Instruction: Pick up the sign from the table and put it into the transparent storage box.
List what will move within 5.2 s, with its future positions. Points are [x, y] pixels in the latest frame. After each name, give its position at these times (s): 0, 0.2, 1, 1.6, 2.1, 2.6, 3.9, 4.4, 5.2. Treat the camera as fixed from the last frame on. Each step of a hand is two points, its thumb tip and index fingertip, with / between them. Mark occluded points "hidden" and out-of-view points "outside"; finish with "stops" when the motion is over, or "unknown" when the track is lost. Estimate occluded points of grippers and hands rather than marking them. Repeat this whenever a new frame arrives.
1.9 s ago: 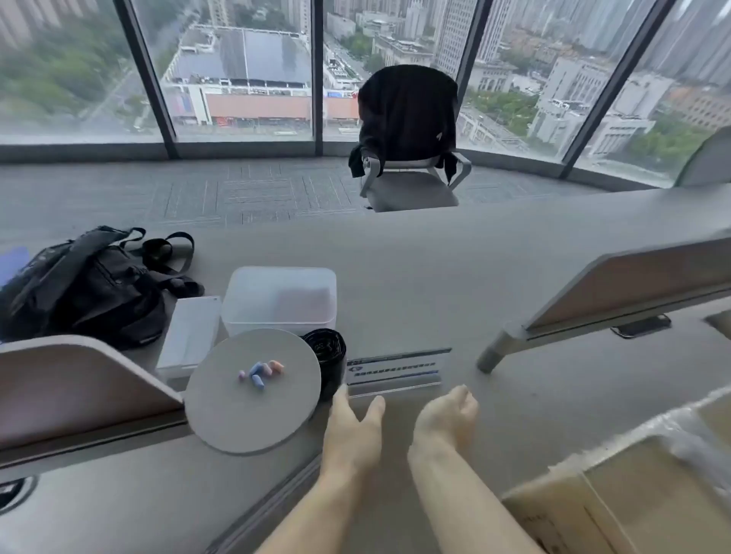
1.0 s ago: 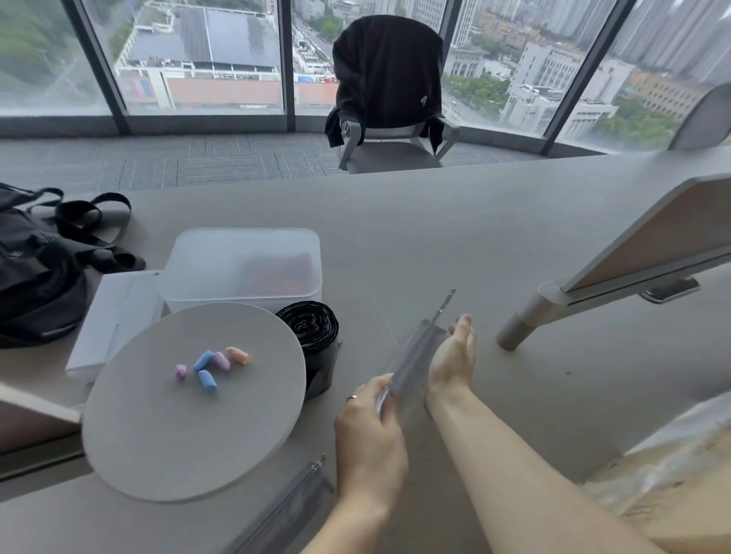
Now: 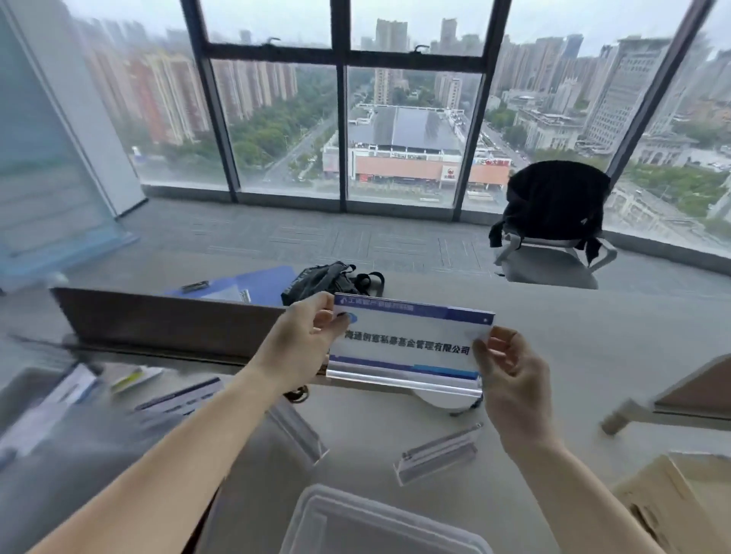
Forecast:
acrylic name sign with blue logo: [409, 346] [286, 372] outside [38, 483] [34, 483] [20, 504] stops
acrylic name sign with W logo: [437, 455] [437, 455] [437, 455] [437, 455] [437, 455] [437, 455] [438, 450] [425, 448] [139, 466]
left hand: [349, 311]/[347, 321] [196, 348]/[203, 351] outside outside/[1, 501] outside/[8, 483] [90, 408]/[113, 386] [418, 473]/[406, 444] [401, 434]/[398, 441] [83, 469]/[67, 495]
right hand: [476, 341]/[477, 333] [363, 361]/[357, 350] outside/[34, 356] [52, 496]/[31, 501] [16, 507]/[24, 507] [114, 414]/[119, 405] [478, 450]/[491, 426] [475, 444]/[471, 445] [136, 430]/[147, 395]

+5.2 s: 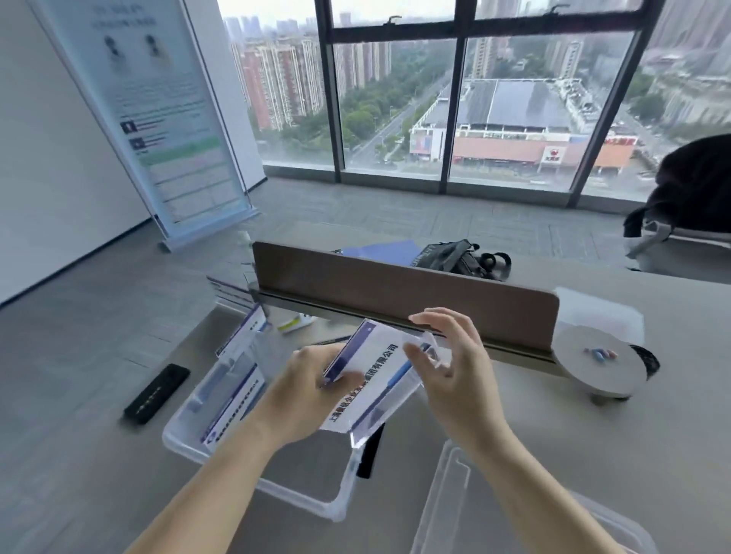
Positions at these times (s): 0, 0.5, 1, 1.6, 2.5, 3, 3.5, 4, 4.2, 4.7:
acrylic name sign with W logo: [375, 379] [275, 397] [265, 397] [265, 400] [262, 386] stops
acrylic name sign with square blue logo: [436, 378] [436, 378] [436, 378] [436, 378] [436, 378] [436, 378] [436, 384] [444, 389] [444, 381] [379, 341]
left hand: [363, 368]/[352, 385] [255, 372]/[270, 364] [235, 401]/[248, 390] [235, 410]/[246, 396] [297, 313]/[302, 292] [398, 319]/[399, 317] [407, 356]/[407, 349] [419, 351]/[413, 351] [422, 336]/[420, 341] [348, 312]/[356, 294]
right hand: [408, 345]/[412, 320] [270, 394]/[276, 392] [261, 403]/[264, 406] [260, 417]/[254, 412] [313, 317]/[320, 305] [470, 345]/[479, 336] [449, 399]/[461, 391] [476, 385]/[477, 390] [486, 377]/[485, 380] [424, 315]/[421, 315]

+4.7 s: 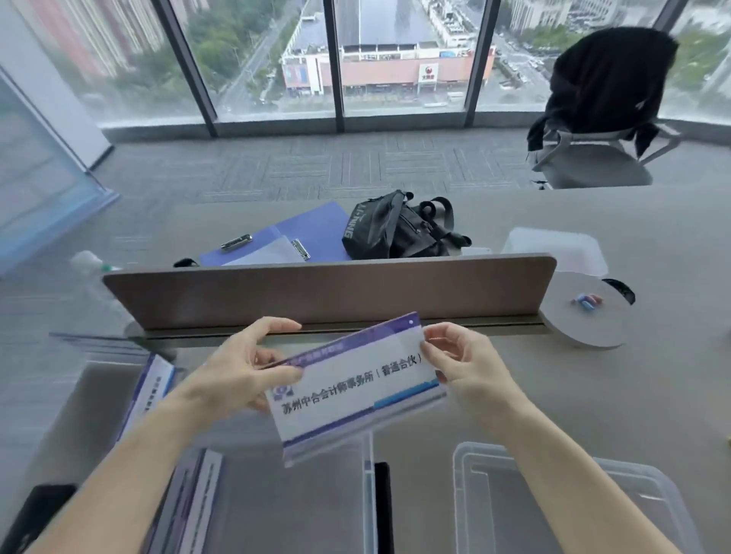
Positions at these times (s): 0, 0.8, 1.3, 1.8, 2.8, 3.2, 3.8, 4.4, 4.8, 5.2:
acrylic name sign with square blue logo: [354, 386] [241, 527] [260, 516] [261, 487] [249, 523] stops
acrylic name sign with dark logo: [281, 385] [281, 385] [281, 385] [281, 385] [281, 385] [282, 384] [277, 378] [243, 339] [227, 436] [203, 515]
left hand: [303, 377]/[306, 339] [175, 524]/[189, 553] [215, 524]/[202, 550] [200, 534]/[206, 530] [203, 392]/[193, 396] [241, 414]/[244, 389] [236, 377]/[239, 383] [185, 329]/[199, 336] [149, 443]/[154, 387] [181, 502]/[201, 495]
right hand: [419, 345]/[413, 345] [244, 494]/[229, 508] [253, 512]/[251, 518] [226, 533]/[236, 535] [300, 354]/[306, 348] [308, 386]/[324, 363] [311, 376]/[310, 375] [283, 328]/[294, 335] [268, 374]/[254, 390] [254, 421]/[256, 396]

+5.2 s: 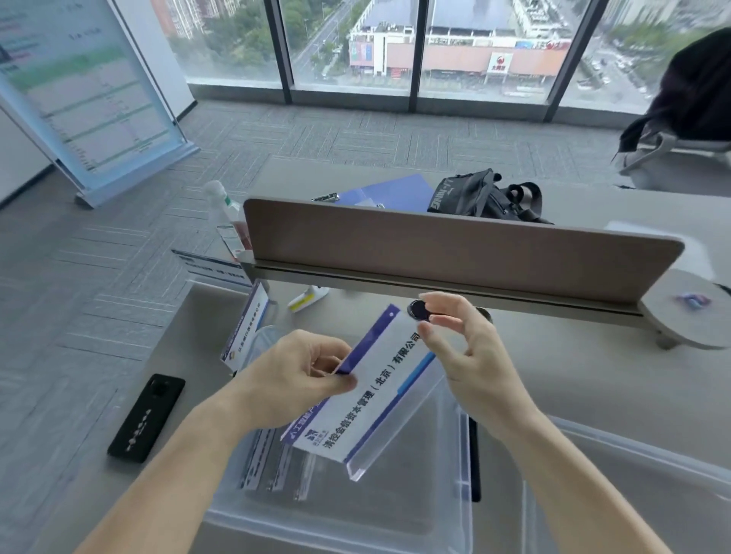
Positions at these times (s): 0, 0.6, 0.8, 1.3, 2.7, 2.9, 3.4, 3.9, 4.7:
acrylic name sign with dark logo: [365, 394] [355, 431] [358, 438] [368, 442] [349, 415] stops
acrylic name sign with yellow-blue logo: [247, 328] [247, 328] [247, 328] [247, 328] [247, 328] [247, 328] [247, 328] [247, 328] [224, 320]
left hand: [355, 377]/[370, 375] [338, 412]/[354, 416] [348, 419]/[362, 424] [362, 433]/[356, 454] [329, 431]/[320, 400] [290, 399]/[285, 369] [167, 317]/[147, 297] [233, 345]/[224, 333] [174, 321]/[169, 323]
right hand: [423, 324]/[420, 306] [377, 410]/[387, 407] [371, 413]/[386, 413] [376, 440]/[372, 436] [369, 421]/[391, 416] [355, 355]/[377, 346] [238, 241]/[256, 229] [253, 287]/[257, 272] [226, 273]/[230, 277]

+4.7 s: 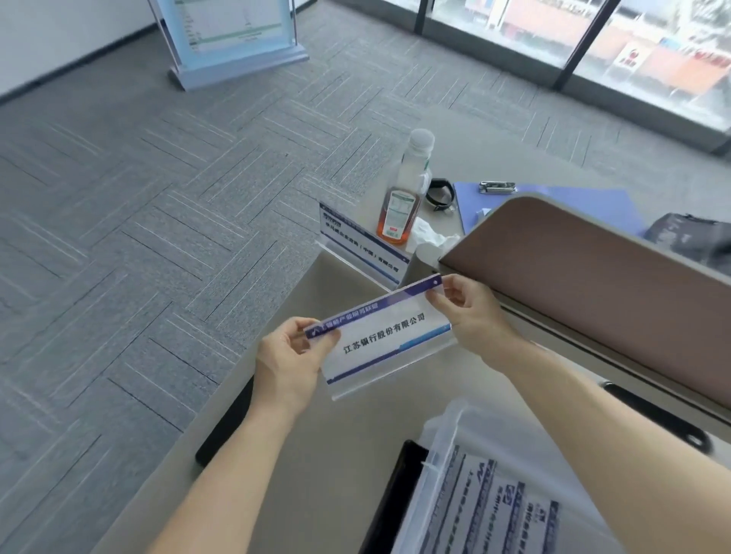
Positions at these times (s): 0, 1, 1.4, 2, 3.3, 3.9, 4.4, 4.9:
acrylic name sign with yellow-blue logo: [380, 336] outside outside outside outside stops
left hand: [338, 334]/[329, 333] outside outside outside outside [307, 242]/[299, 227] [329, 255]/[312, 246] [322, 242]/[316, 218]
right hand: [424, 285]/[423, 290] outside outside outside outside [415, 299]/[451, 286] [378, 276]/[401, 273] [390, 283]/[399, 282]

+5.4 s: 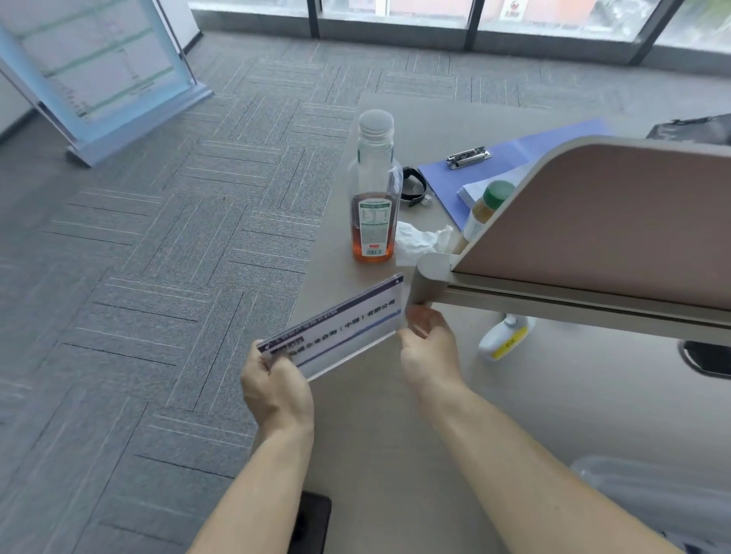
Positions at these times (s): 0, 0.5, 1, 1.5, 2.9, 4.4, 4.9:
acrylic name sign with KPMG logo: [335, 329] [333, 387] hidden hidden outside outside outside
left hand: [277, 369]/[290, 360] [225, 410]/[235, 396] unknown
right hand: [401, 326]/[405, 309] [412, 349]/[405, 357] unknown

